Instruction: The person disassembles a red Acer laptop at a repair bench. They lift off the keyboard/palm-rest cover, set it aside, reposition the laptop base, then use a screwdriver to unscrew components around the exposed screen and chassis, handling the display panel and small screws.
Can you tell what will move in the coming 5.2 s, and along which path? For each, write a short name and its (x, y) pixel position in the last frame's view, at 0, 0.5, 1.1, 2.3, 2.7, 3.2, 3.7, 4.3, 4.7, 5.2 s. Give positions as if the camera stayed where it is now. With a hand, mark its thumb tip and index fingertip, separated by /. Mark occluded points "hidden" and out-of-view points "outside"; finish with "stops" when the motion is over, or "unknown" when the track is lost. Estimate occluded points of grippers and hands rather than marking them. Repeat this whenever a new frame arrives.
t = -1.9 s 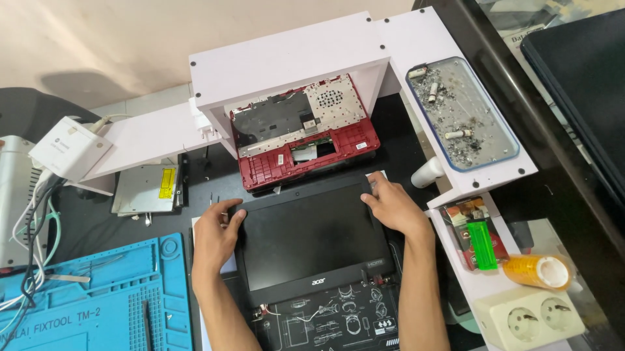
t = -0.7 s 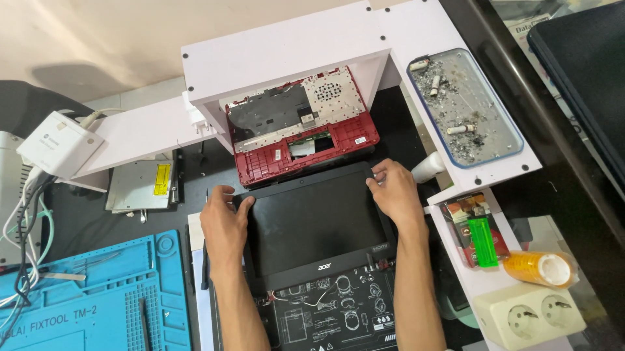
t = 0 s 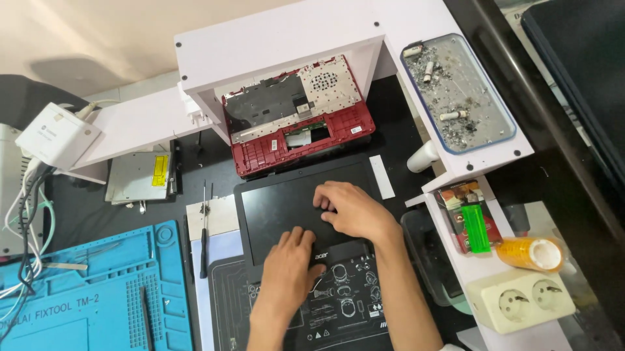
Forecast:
left hand: (322, 273)/(311, 244) (324, 267)/(319, 244) (324, 268)/(316, 248) (329, 267)/(318, 250) (328, 265)/(318, 248) (335, 264)/(319, 252) (338, 264)/(318, 252) (348, 266)/(322, 251) stops
right hand: (324, 214)/(321, 203) (338, 268)/(330, 248) (338, 270)/(328, 251) (363, 260)/(356, 239) (375, 259)/(368, 240) (382, 264)/(366, 242) (377, 263)/(362, 239) (370, 263)/(356, 239) (366, 258)/(351, 233) (368, 258)/(354, 235)

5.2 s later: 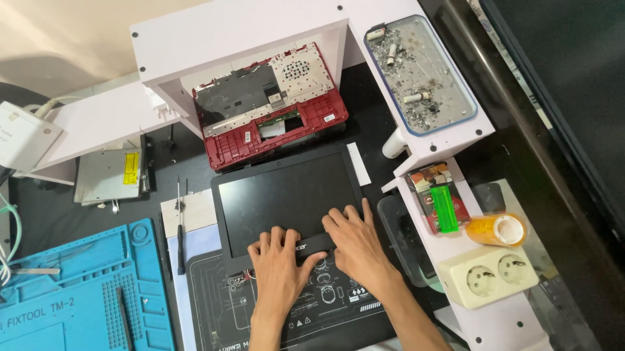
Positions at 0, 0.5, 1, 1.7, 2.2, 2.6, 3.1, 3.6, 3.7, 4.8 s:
left hand: (326, 254)/(297, 241) (320, 255)/(294, 238) (283, 265)/(258, 249) (288, 269)/(261, 253) (287, 269)/(262, 257) (283, 270)/(261, 259) (273, 271)/(262, 253) (280, 267)/(273, 248) (279, 264)/(270, 250) (315, 250)/(291, 239)
right hand: (344, 244)/(329, 222) (332, 252)/(313, 230) (332, 249)/(314, 238) (332, 249)/(314, 239) (331, 248)/(314, 239) (332, 252)/(317, 241) (330, 253)/(315, 238) (324, 258)/(312, 237) (316, 268)/(301, 249) (301, 245)/(306, 202)

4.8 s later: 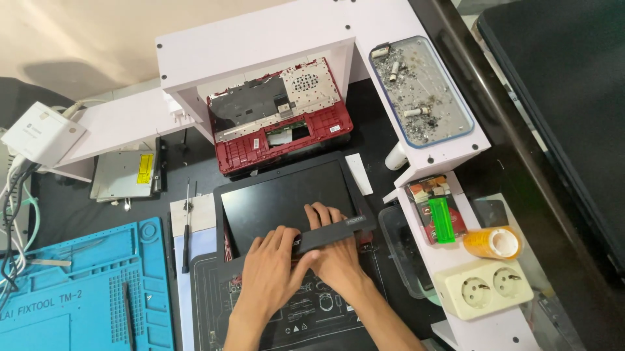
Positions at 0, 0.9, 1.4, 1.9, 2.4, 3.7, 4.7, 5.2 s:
black Acer screen bezel: (293, 209) (295, 202) (295, 206) (296, 211) (295, 211) (268, 200) (282, 148) (284, 130)
left hand: (318, 252)/(296, 242) (335, 173)/(337, 140) (340, 170)/(343, 151) (344, 175)/(339, 151) (338, 173)/(335, 153) (283, 148)/(278, 121) (212, 191)/(210, 184) (215, 172)/(210, 162)
right hand: (305, 248)/(311, 207) (297, 235)/(338, 180) (297, 236)/(337, 180) (295, 240)/(333, 186) (294, 242)/(332, 187) (351, 202)/(329, 204) (358, 151)/(342, 150) (352, 120)/(338, 119)

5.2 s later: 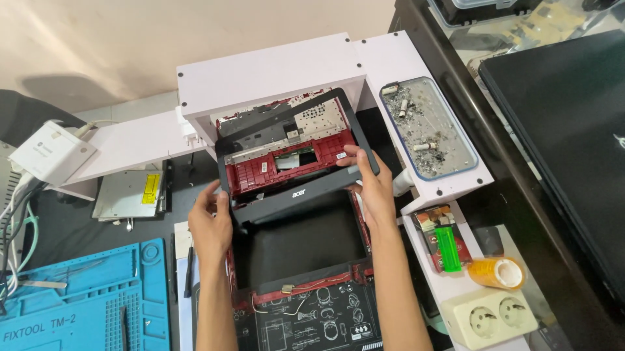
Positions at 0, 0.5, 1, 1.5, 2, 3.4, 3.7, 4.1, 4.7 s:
black Acer screen bezel: (295, 158) (288, 142) stops
left hand: (222, 195)/(218, 185) (244, 191)/(222, 168) (242, 188)/(224, 168) (237, 190)/(222, 170) (238, 190)/(222, 170) (253, 289)/(261, 273) (277, 304)/(279, 289) (276, 304)/(277, 299) (254, 324)/(245, 305)
right hand: (361, 151)/(346, 150) (345, 133)/(352, 134) (346, 140)/(352, 130) (348, 146)/(351, 131) (347, 146)/(351, 131) (300, 288)/(296, 267) (298, 303)/(293, 290) stops

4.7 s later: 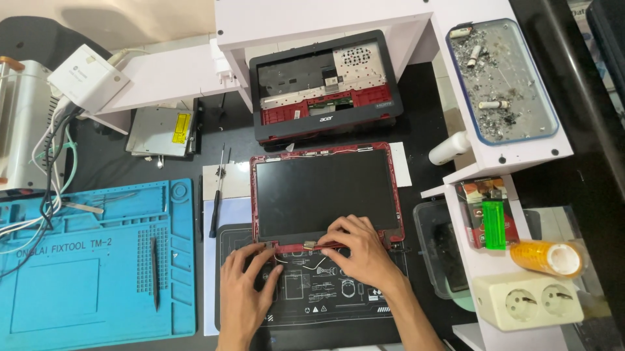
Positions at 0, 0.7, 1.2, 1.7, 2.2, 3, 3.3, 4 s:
laptop display panel in red lid: (326, 197) (326, 197) (326, 197) (326, 197) (326, 197) (326, 197) (327, 196) (330, 185)
black precision screwdriver: (217, 195) (217, 195) (217, 195) (217, 195) (217, 195) (219, 190) (222, 178) (238, 171)
left hand: (279, 269)/(271, 250) (279, 263)/(277, 256) (280, 263)/(276, 258) (281, 262)/(277, 257) (285, 264)/(281, 259) (226, 212)/(210, 202) (218, 202)/(214, 201) (239, 190)/(239, 190)
right hand: (324, 253)/(323, 247) (320, 261)/(322, 248) (323, 254)/(322, 248) (324, 253)/(322, 248) (331, 250)/(327, 247) (340, 256)/(340, 231) (327, 253)/(322, 223) (335, 239)/(327, 211)

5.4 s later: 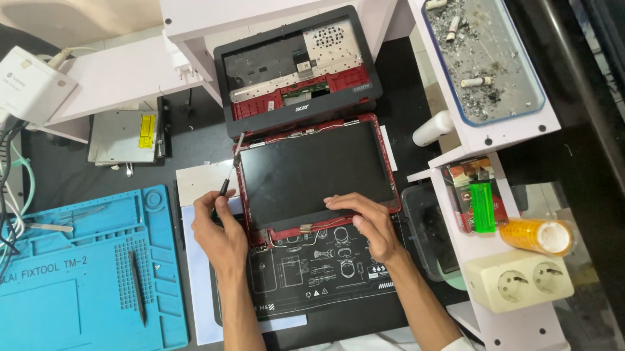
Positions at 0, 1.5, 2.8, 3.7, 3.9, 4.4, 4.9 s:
black precision screwdriver: (228, 179) (215, 234) (221, 228) (228, 229) (228, 230) (190, 208) (173, 152)
left hand: (219, 198)/(221, 196) (215, 255)/(218, 254) (218, 251)/(222, 253) (220, 252)/(223, 250) (221, 253)/(223, 250) (170, 220)/(162, 218) (151, 132)/(163, 140)
right hand: (355, 223)/(332, 210) (395, 182)/(383, 173) (393, 187)/(387, 182) (394, 187)/(387, 182) (388, 190)/(386, 182) (306, 192)/(306, 180) (281, 195)/(280, 174)

